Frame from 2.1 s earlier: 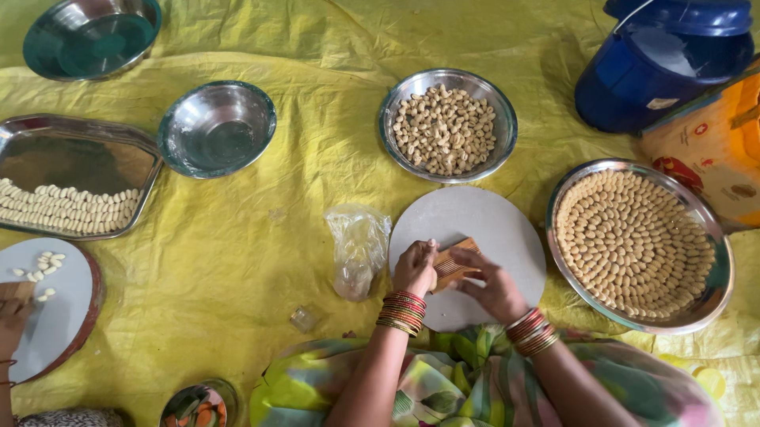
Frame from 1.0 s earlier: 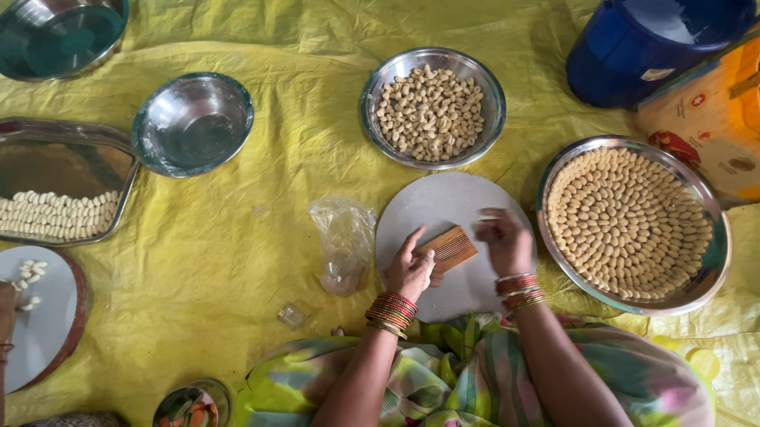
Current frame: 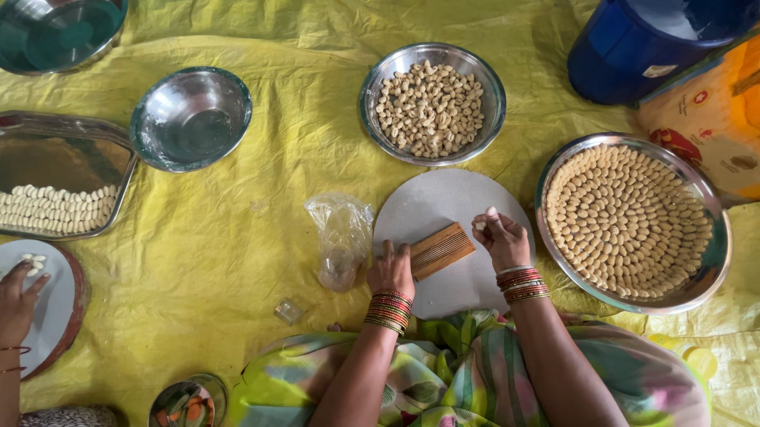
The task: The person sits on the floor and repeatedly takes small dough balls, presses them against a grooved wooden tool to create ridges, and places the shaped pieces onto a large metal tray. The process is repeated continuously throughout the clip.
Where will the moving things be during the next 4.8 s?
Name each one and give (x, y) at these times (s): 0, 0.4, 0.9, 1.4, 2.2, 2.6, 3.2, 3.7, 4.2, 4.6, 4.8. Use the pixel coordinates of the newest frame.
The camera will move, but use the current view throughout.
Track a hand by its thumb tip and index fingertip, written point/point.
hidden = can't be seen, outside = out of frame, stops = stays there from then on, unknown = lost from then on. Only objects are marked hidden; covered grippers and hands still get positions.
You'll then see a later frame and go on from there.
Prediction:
small pale dough piece: (481, 224) (478, 220) (459, 236) (435, 250) (447, 246) (453, 241) (461, 242) (464, 240) (464, 238) (475, 229) (504, 176)
right hand: (491, 212)/(479, 220) (481, 216)/(470, 223) (460, 238)/(460, 232) (434, 251)/(437, 243) (446, 246)/(450, 239) (454, 241)/(460, 236) (467, 241)/(468, 237) (479, 239)/(469, 232) (460, 245)/(462, 227) (482, 225)/(475, 224) (502, 184)/(494, 177)

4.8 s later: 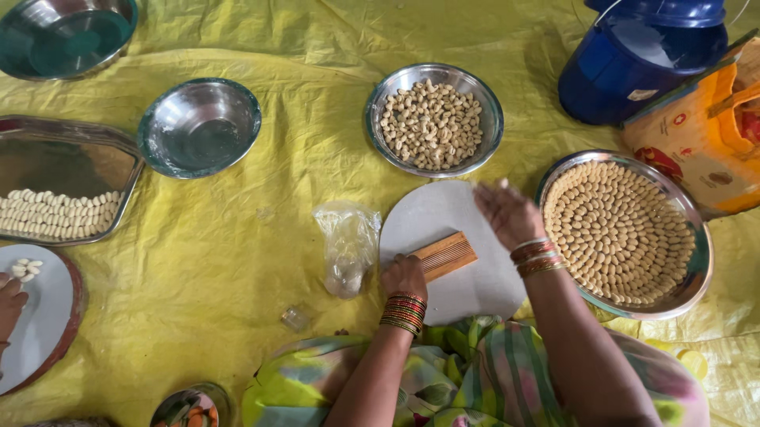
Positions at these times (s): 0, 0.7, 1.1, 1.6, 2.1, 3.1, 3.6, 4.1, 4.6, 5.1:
small pale dough piece: hidden hidden hidden hidden (469, 238) (467, 237) (467, 235) (460, 241) (475, 233) (484, 224)
larger lump of dough: hidden (435, 281) (439, 275) (435, 275) (426, 275) (415, 259) (422, 265) (418, 261) hidden hidden
left hand: (411, 270)/(410, 269) (438, 239)/(445, 237) (443, 242)/(446, 234) (447, 247)/(446, 235) (430, 244)/(430, 235) (434, 245)/(431, 263) (451, 270)/(435, 250) (439, 261)/(436, 255) (414, 278)/(402, 256) (403, 274)/(402, 264)
right hand: (502, 191)/(494, 185) (442, 276)/(436, 262) (450, 262)/(445, 255) (457, 253)/(448, 247) (468, 236)/(468, 230) (466, 236)/(461, 233) (459, 240)/(461, 235) (459, 243)/(453, 236) (475, 232)/(475, 230) (486, 225)/(482, 221)

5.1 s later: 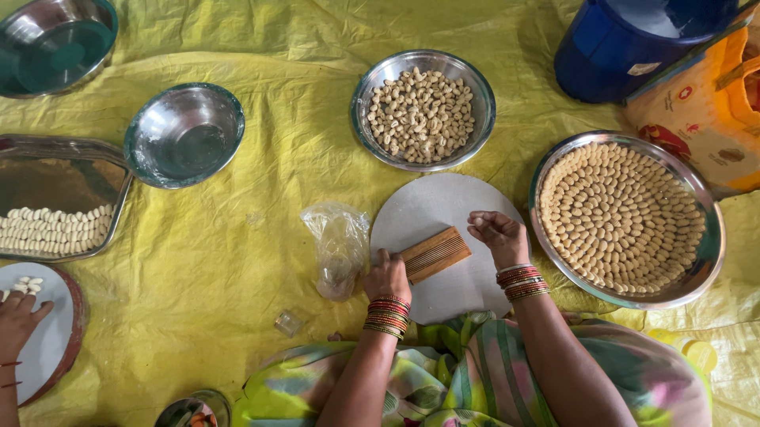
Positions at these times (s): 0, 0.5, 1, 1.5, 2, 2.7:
small pale dough piece: (477, 221) (469, 226) (437, 253) (439, 251) (447, 248) (455, 245)
right hand: (479, 222)/(475, 217) (469, 230)/(468, 225) (438, 255)/(438, 248) (437, 253)/(443, 245) (448, 248)/(454, 240) (460, 243)/(464, 238)

